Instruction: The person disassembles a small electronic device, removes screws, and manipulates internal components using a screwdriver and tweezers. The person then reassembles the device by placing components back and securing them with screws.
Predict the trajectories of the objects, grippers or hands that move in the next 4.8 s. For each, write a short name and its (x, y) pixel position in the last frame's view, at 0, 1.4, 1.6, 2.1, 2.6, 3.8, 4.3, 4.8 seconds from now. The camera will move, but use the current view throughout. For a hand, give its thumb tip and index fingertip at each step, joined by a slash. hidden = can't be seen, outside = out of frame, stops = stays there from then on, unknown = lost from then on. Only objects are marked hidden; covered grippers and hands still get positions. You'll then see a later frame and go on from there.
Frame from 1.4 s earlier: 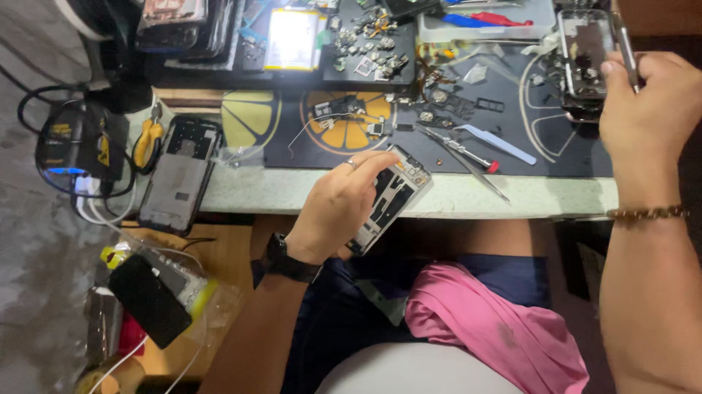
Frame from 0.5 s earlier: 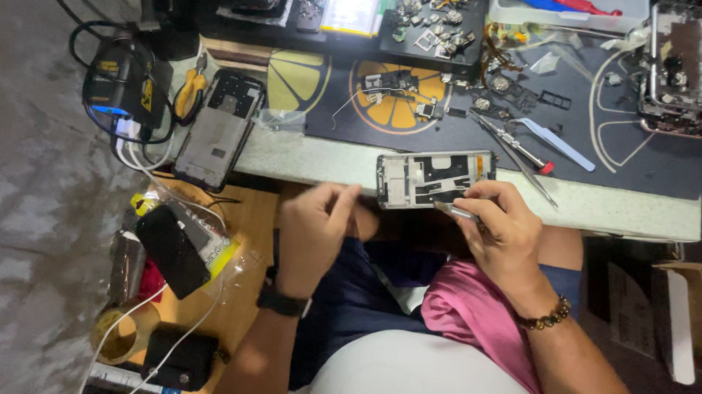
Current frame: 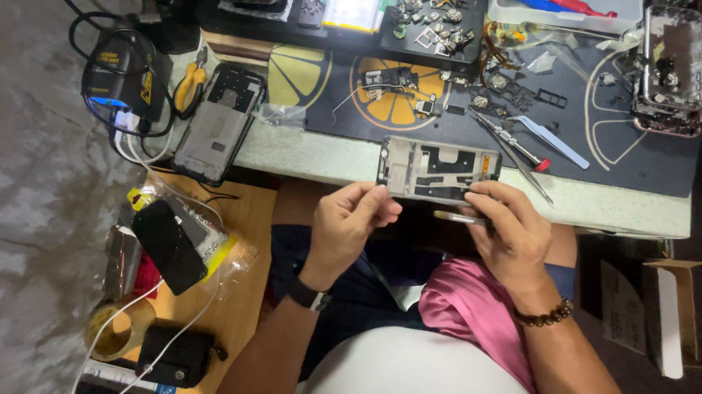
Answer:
silver phone midframe with black patches: (439, 173) (409, 179) (412, 172) (402, 166) stops
metal craft knife: (463, 219) (547, 221) (535, 214) (504, 211) (491, 213) (521, 197) (527, 191) (535, 185)
left hand: (380, 189)/(393, 195) (452, 145)/(446, 137) (448, 191)/(441, 140) (446, 188)/(449, 157) (447, 189)/(448, 160) (449, 189)/(447, 166) stops
right hand: (471, 215)/(473, 196) (510, 199)/(508, 191) (501, 196)/(504, 183) (474, 187)/(481, 176) (468, 186)/(476, 174) (483, 177)/(485, 166) (487, 174)/(488, 167) (494, 171)/(492, 166)

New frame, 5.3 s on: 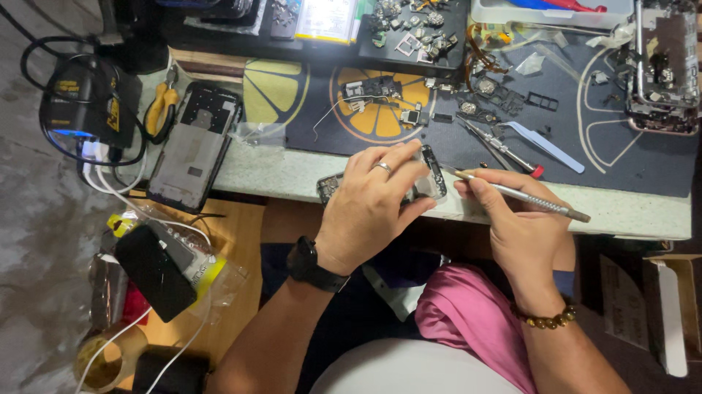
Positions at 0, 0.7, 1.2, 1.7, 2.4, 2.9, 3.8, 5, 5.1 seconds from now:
silver phone midframe with black patches: (382, 182) (387, 205) (387, 209) (402, 196) (405, 197) (410, 194) (411, 193) (423, 213) (426, 215)
metal craft knife: (519, 196) (461, 227) (444, 235) (445, 233) (441, 229) (440, 223) (443, 229) (446, 191) (452, 193)
left hand: (430, 205)/(425, 169) (348, 147)/(350, 104) (375, 215)/(370, 196) (380, 189)/(373, 189) (378, 142)/(378, 139) (444, 33)/(445, 27) (432, 373)/(447, 369) (359, 205)/(360, 189) (359, 206)/(359, 191)
right hand: (478, 181)/(478, 173) (436, 201)/(439, 190) (428, 207)/(426, 192) (439, 222)/(426, 198) (423, 219)/(425, 200) (423, 221)/(427, 202) (422, 221)/(425, 201) (420, 231)/(427, 181) (426, 234)/(426, 183)

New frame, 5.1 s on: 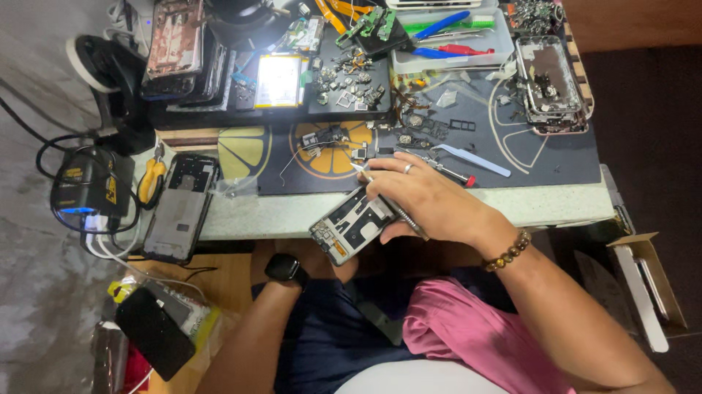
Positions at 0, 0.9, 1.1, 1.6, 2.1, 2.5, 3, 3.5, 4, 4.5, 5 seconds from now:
silver phone midframe with black patches: (360, 220) (559, 54) (552, 69) (525, 74) stops
metal craft knife: (394, 205) (565, 84) (556, 93) (409, 197) (382, 214) (379, 217) (382, 216) (383, 217) (436, 202) (460, 200) (461, 203)
black-edged phone frame with orange flex cable: (181, 207) (181, 207) (181, 207) (181, 207) (181, 207) (162, 203) (225, 169) (328, 145) (383, 142) (426, 166) (433, 162)
left hand: (337, 238)/(336, 225) (327, 248)/(318, 242) (330, 249)/(320, 242) (353, 259)/(343, 246) (206, 230)/(181, 219) (170, 239)/(117, 223) (201, 223)/(220, 214) (282, 179)/(323, 183) (358, 207)/(322, 164) (348, 204)/(318, 163) (320, 183)/(319, 169)
right hand: (380, 244)/(371, 200) (540, 76)/(593, 65) (526, 83)/(582, 80) (396, 192)/(389, 179) (368, 208)/(364, 196) (366, 212)/(362, 198) (369, 209)/(364, 197) (369, 212)/(365, 196) (413, 187)/(419, 171) (423, 175)/(446, 156) (426, 175)/(455, 157)

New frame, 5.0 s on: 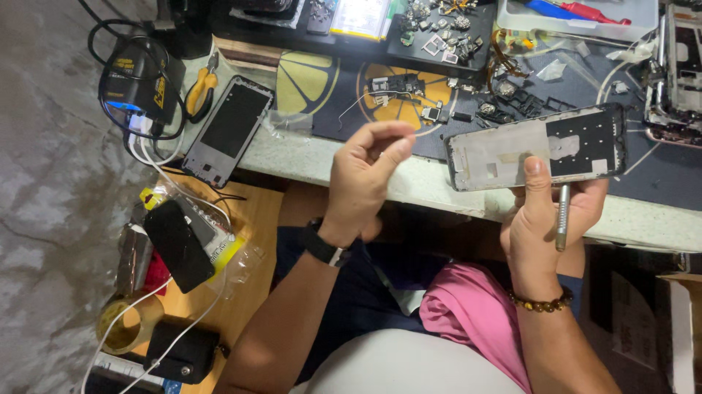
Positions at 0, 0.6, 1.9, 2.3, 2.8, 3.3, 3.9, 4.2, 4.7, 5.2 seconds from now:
metal craft knife: (564, 202) (560, 202) (549, 201) stops
black-edged phone frame with orange flex cable: (534, 148) (527, 150) (513, 155) stops
left hand: (406, 143)/(407, 126) (454, 192)/(456, 181) (461, 112)/(454, 108) (520, 80)/(523, 67) (450, 148)/(452, 142) (457, 211)/(453, 200) (463, 204)/(454, 197) (464, 204)/(458, 198) (452, 211)/(455, 192) (449, 210)/(458, 193)
right hand: (531, 162)/(573, 148) (526, 159)/(565, 144) (513, 161)/(551, 142) (512, 164)/(548, 146) (510, 161)/(548, 142) (511, 159)/(544, 146) (509, 160)/(541, 143) (510, 160)/(541, 144) (512, 159)/(542, 147) (513, 159)/(548, 140)

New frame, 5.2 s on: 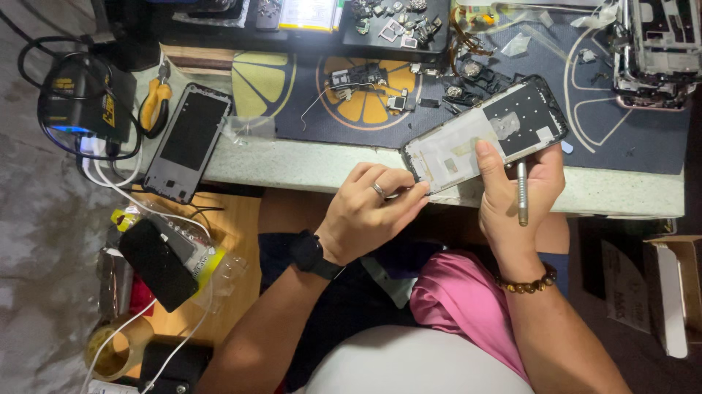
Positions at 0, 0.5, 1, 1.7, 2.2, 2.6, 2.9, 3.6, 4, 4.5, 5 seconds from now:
metal craft knife: (522, 182) (522, 182) (521, 183) (525, 185) (514, 179) (500, 184) (504, 186) (479, 220) (501, 205) (558, 49) (547, 43)
black-edged phone frame with orange flex cable: (484, 137) (485, 136) (485, 140) (483, 142) (447, 98) (431, 96) (410, 109) (403, 155) (389, 161) (386, 160) (397, 166)
left hand: (420, 203)/(426, 186) (422, 192)/(423, 188) (468, 60)/(459, 65) (421, 139)/(424, 121) (403, 158)/(402, 126) (415, 171)/(404, 129) (426, 175)/(405, 139) (385, 189)/(303, 102) (395, 202)/(384, 150) (395, 188)/(381, 150) (395, 192)/(379, 118)
right hand: (481, 144)/(515, 120) (480, 144)/(510, 128) (480, 146)/(514, 121) (480, 150)/(512, 126) (481, 152)/(488, 142) (459, 167)/(469, 144) (469, 159)/(463, 148) (460, 189)/(464, 191) (467, 184)/(465, 167) (548, 69)/(586, 72) (548, 76)/(564, 69)

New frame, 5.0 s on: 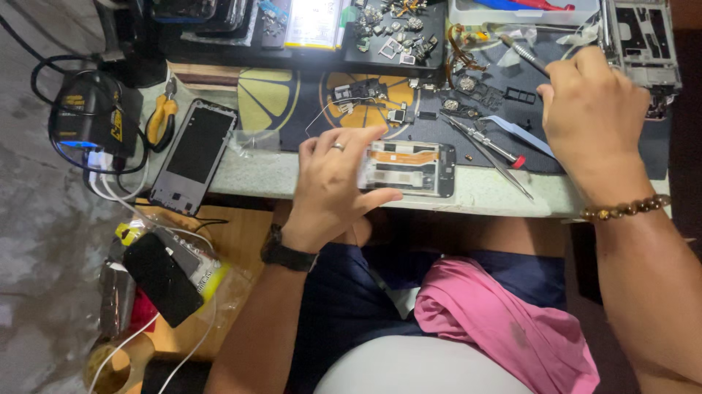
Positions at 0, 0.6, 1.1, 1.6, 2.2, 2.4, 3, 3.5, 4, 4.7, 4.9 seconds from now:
metal craft knife: (534, 61) (546, 74) stops
left hand: (397, 200)/(381, 130) (403, 208)/(398, 126) (405, 209)/(396, 127) (404, 209)/(395, 127) (404, 209)/(395, 127) (403, 210)/(397, 129) (408, 204)/(399, 127) (406, 205)/(395, 132) (405, 201)/(393, 132) (438, 151)/(448, 131) (447, 143)/(451, 132)
right hand: (537, 91)/(551, 84) (505, 218)/(507, 213) (474, 205)/(477, 197) (456, 182)/(464, 182) (520, 126)/(530, 137) (633, 57)/(631, 68) (677, 71)/(681, 51) (506, 171)/(512, 157) (524, 153)/(526, 146) (508, 152)/(527, 130) (492, 156)/(519, 132)

